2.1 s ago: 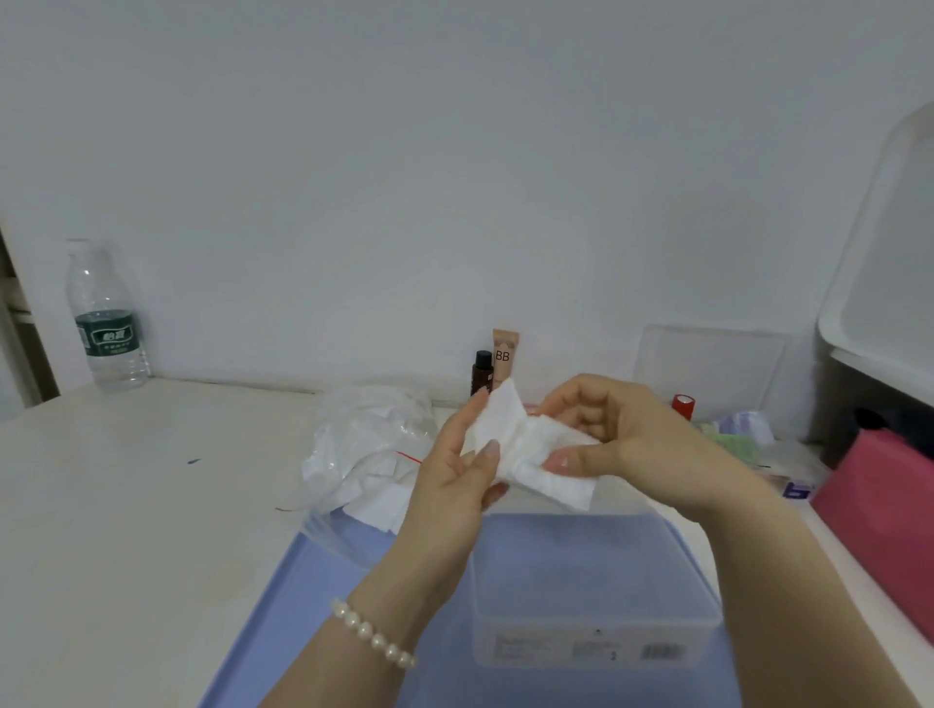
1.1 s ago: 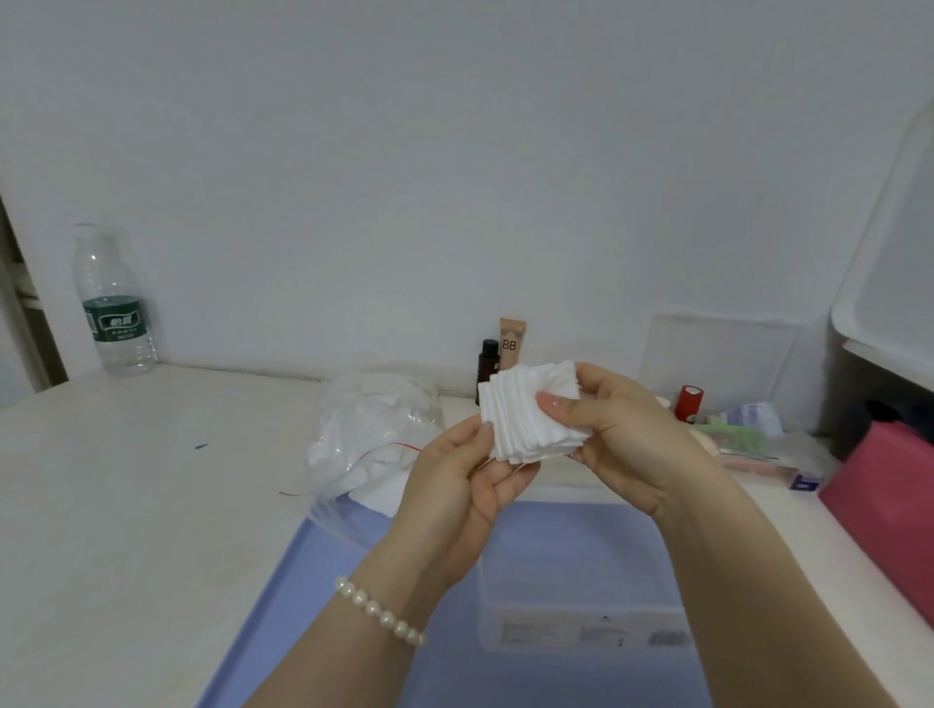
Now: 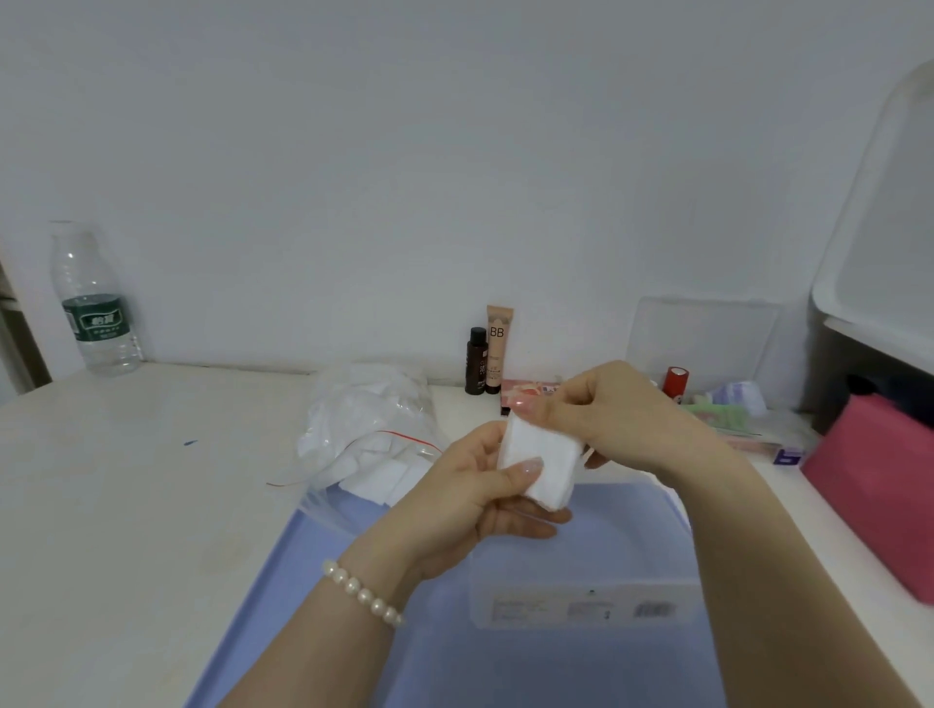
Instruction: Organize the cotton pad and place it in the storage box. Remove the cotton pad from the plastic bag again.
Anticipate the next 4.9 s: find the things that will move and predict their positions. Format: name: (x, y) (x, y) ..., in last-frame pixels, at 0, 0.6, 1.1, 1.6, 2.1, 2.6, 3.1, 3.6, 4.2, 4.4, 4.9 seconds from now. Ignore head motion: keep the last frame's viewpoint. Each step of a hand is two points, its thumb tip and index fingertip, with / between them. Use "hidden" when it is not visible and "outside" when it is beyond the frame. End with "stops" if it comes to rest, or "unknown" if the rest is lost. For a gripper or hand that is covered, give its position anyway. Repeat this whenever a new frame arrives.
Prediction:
stack of white cotton pads: (540, 461) (551, 521) (495, 512) (504, 516) (513, 513) (516, 520) (523, 529) (513, 529) stops
clear plastic storage box: (584, 556) (584, 556) (583, 557) (592, 564) (599, 564) (607, 568) (607, 571) (605, 556) stops
clear zip bag with red seal: (366, 434) (366, 434) (366, 434) (366, 434) (366, 434) (366, 434) (366, 434) (366, 434) (356, 428) (354, 425) (343, 414)
left hand: (548, 464)/(553, 441) (477, 514)/(445, 535) (512, 556)/(465, 555) (521, 560)/(480, 461) (526, 545)/(492, 466) (529, 546)/(516, 469) (536, 556)/(527, 467) (495, 497)/(498, 480) (306, 466)/(354, 421) (298, 467)/(360, 411) (309, 458)/(361, 401)
right hand: (506, 407)/(531, 439) (546, 495)/(572, 483) (479, 507)/(513, 502) (501, 578)/(534, 507) (515, 587)/(540, 511) (503, 561)/(482, 496) (508, 570)/(490, 459) (546, 526)/(533, 469) (398, 493)/(394, 521) (374, 466)/(382, 465) (358, 440)/(378, 423)

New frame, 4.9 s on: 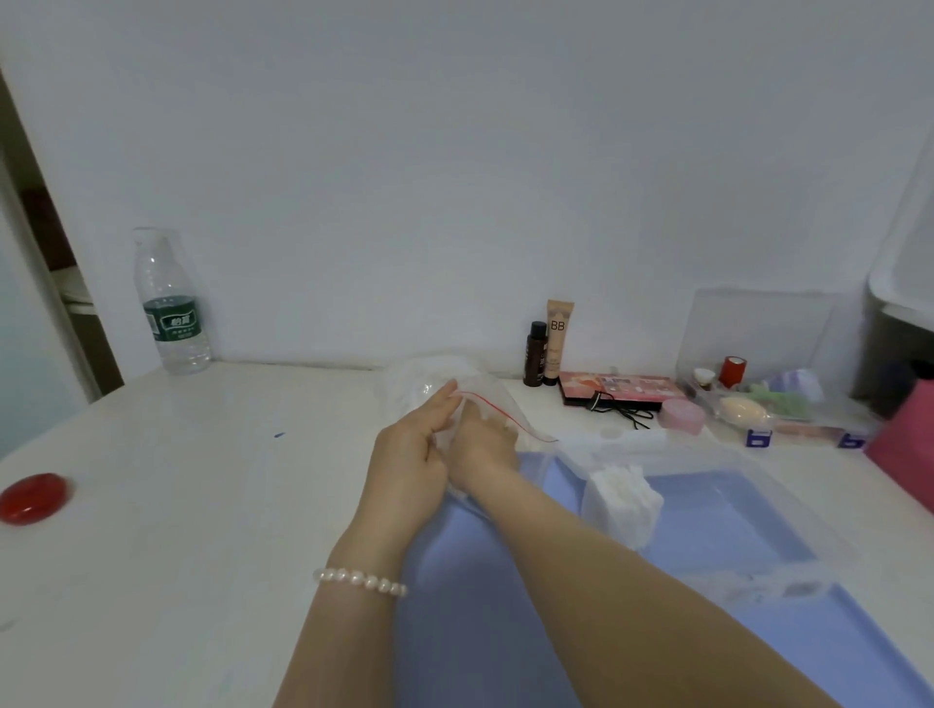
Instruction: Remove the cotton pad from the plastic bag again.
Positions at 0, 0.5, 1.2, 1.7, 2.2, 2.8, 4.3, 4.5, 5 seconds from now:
bunch of white cotton pads: (462, 462) (466, 472) (465, 470) (513, 489) (495, 493) (502, 493) (498, 447) (517, 459) (520, 456)
single white cotton pad: hidden hidden hidden hidden hidden hidden (540, 542) (531, 539) (580, 492)
clear zip bag with red seal: (442, 403) (446, 401) (441, 405) (450, 410) (453, 413) (453, 417) (501, 421) stops
left hand: (420, 444)/(464, 390) (436, 452)/(476, 392) (428, 443)/(467, 382) (455, 456)/(496, 403) (455, 459)/(496, 411) (461, 449)/(494, 420) (486, 428)/(494, 394) (503, 437)/(511, 401) (511, 436)/(513, 401)
right hand: (448, 428)/(460, 413) (470, 430)/(462, 433) (491, 455)/(468, 447) (517, 467)/(519, 450) (489, 494)/(495, 463) (536, 497)/(522, 479) (561, 516)/(560, 525) (561, 614)/(580, 591) (600, 495)/(583, 513)

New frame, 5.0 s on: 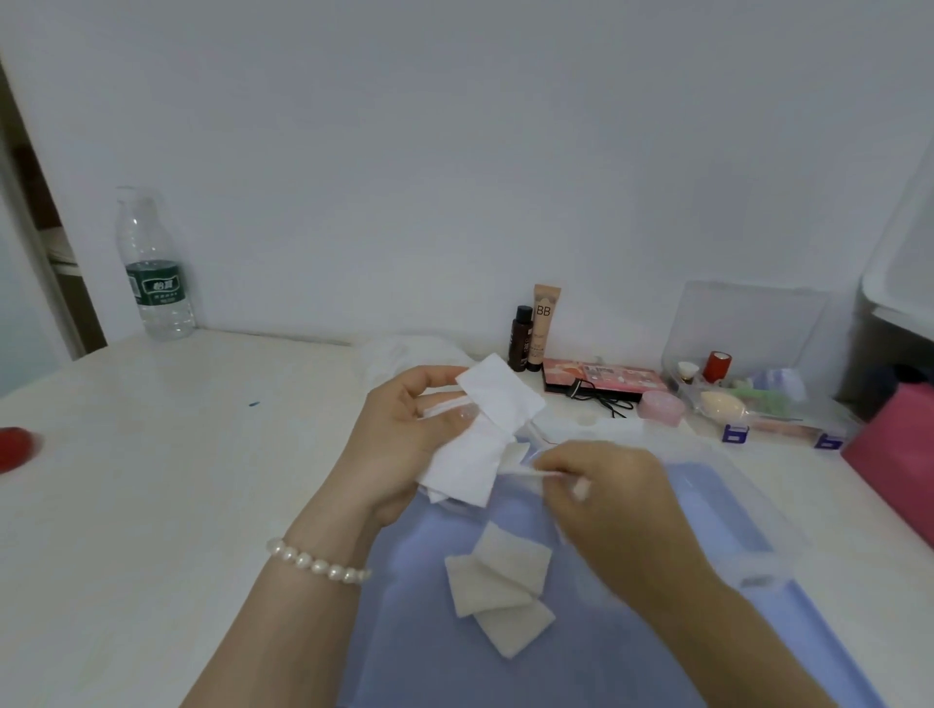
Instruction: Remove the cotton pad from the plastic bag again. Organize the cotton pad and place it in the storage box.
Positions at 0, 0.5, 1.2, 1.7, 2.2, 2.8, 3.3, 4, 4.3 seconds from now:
bunch of white cotton pads: (479, 434) (521, 477) (519, 437) (533, 436) (558, 438) (563, 428) (558, 432) (574, 439) (575, 438)
single white cotton pad: (537, 473) (578, 538) stops
left hand: (473, 413)/(477, 378) (523, 463)/(540, 437) (502, 403)/(486, 376) (526, 415)/(528, 394) (544, 441)/(566, 431) (546, 429)/(562, 405) (566, 444)/(576, 420) (547, 424)/(575, 418) (544, 423)/(574, 412)
right hand: (559, 478)/(541, 495) (593, 436)/(573, 438) (596, 423)/(581, 433) (567, 447)/(575, 439) (655, 412)/(641, 411) (597, 429)/(607, 442) (586, 433)/(606, 449) (689, 402)/(683, 391) (629, 412)/(608, 421)

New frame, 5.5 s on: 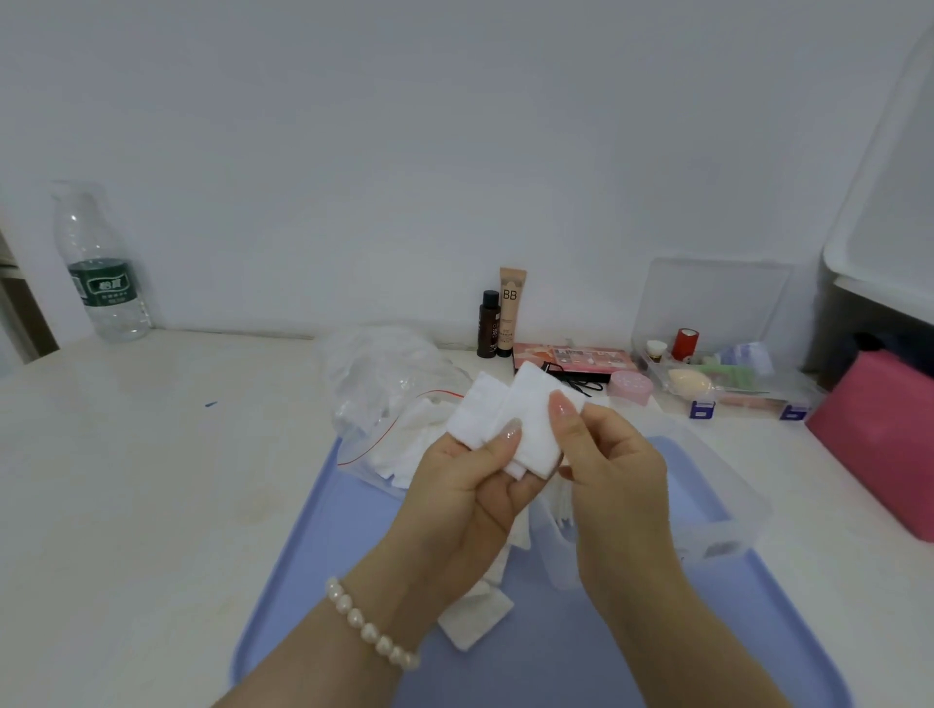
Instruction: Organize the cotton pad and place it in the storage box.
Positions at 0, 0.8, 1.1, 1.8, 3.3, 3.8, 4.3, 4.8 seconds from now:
bunch of white cotton pads: (517, 419) (520, 469) (511, 474) (427, 424) (480, 475) (507, 481) (510, 480) (403, 408)
single white cotton pad: (520, 531) (520, 531) (520, 531) (506, 504) (511, 493) (515, 487) (508, 485) (397, 415)
three overlapping white cotton pads: (479, 606) (479, 606) (479, 606) (479, 606) (479, 606) (479, 606) (479, 606) (440, 592)
left hand: (526, 415)/(541, 395) (494, 416)/(545, 438) (485, 387)/(563, 443) (438, 410)/(461, 408) (512, 467)/(538, 454) (485, 410)/(532, 445) (531, 470)/(550, 462) (426, 406)/(437, 389)
right hand: (555, 397)/(543, 404) (524, 427)/(522, 424) (515, 429)/(517, 432) (505, 558)/(500, 534) (537, 456)/(552, 420) (542, 440)/(536, 426) (543, 439)/(531, 435) (437, 557)/(436, 512)

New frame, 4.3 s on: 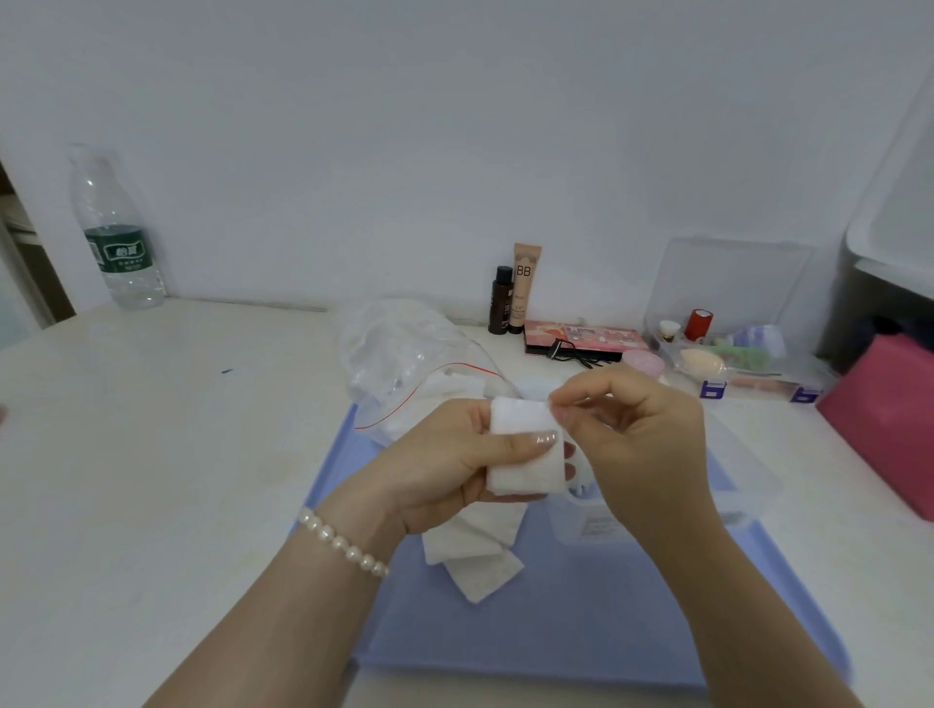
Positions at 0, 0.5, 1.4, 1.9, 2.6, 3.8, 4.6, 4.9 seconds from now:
bunch of white cotton pads: (525, 445) (421, 374) (459, 388) (490, 416) (506, 423) (513, 414) (511, 411) (520, 418)
single white cotton pad: (527, 445) (419, 375) (459, 387) hidden hidden hidden hidden hidden
three overlapping white cotton pads: (474, 547) (464, 541) (553, 402) (561, 395) (552, 406) (534, 426) (575, 376) (530, 404)
left hand: (547, 435)/(564, 430) (443, 373)/(454, 357) (481, 387)/(492, 369) (507, 388)/(538, 383) (482, 365)/(547, 393) (483, 362)/(551, 399) (490, 370)/(531, 383) (498, 374)/(541, 386)
right hand: (558, 407)/(548, 401) (452, 517)/(451, 476) (539, 423)/(537, 382) (547, 408)/(554, 369) (529, 417)/(541, 396) (534, 408)/(535, 407) (589, 369)/(598, 376) (547, 402)/(555, 406)

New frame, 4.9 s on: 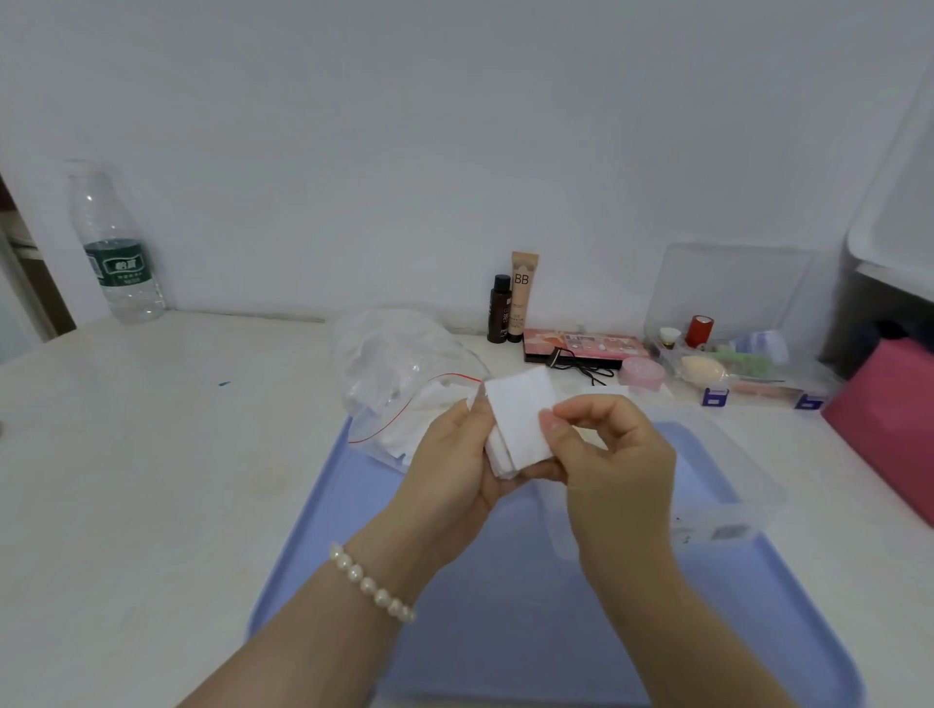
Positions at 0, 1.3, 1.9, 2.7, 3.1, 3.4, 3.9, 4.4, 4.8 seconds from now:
bunch of white cotton pads: (515, 431) (579, 432) (625, 449) (623, 455) (613, 454) (612, 448) (617, 462) (605, 480) (599, 481)
left hand: (493, 386)/(537, 397) (570, 495)/(572, 448) (583, 469)/(583, 447) (549, 474)/(545, 427) (575, 491)/(558, 417) (592, 496)/(561, 411) (600, 477)/(551, 394) (594, 514)/(571, 495) (601, 521)/(568, 495)
right hand: (543, 414)/(550, 419) (570, 418)/(592, 416) (618, 433)/(640, 425) (628, 459)/(634, 449) (596, 496)/(601, 458) (574, 478)/(597, 465) (635, 453)/(628, 437) (552, 431)/(570, 440) (566, 434)/(568, 434)

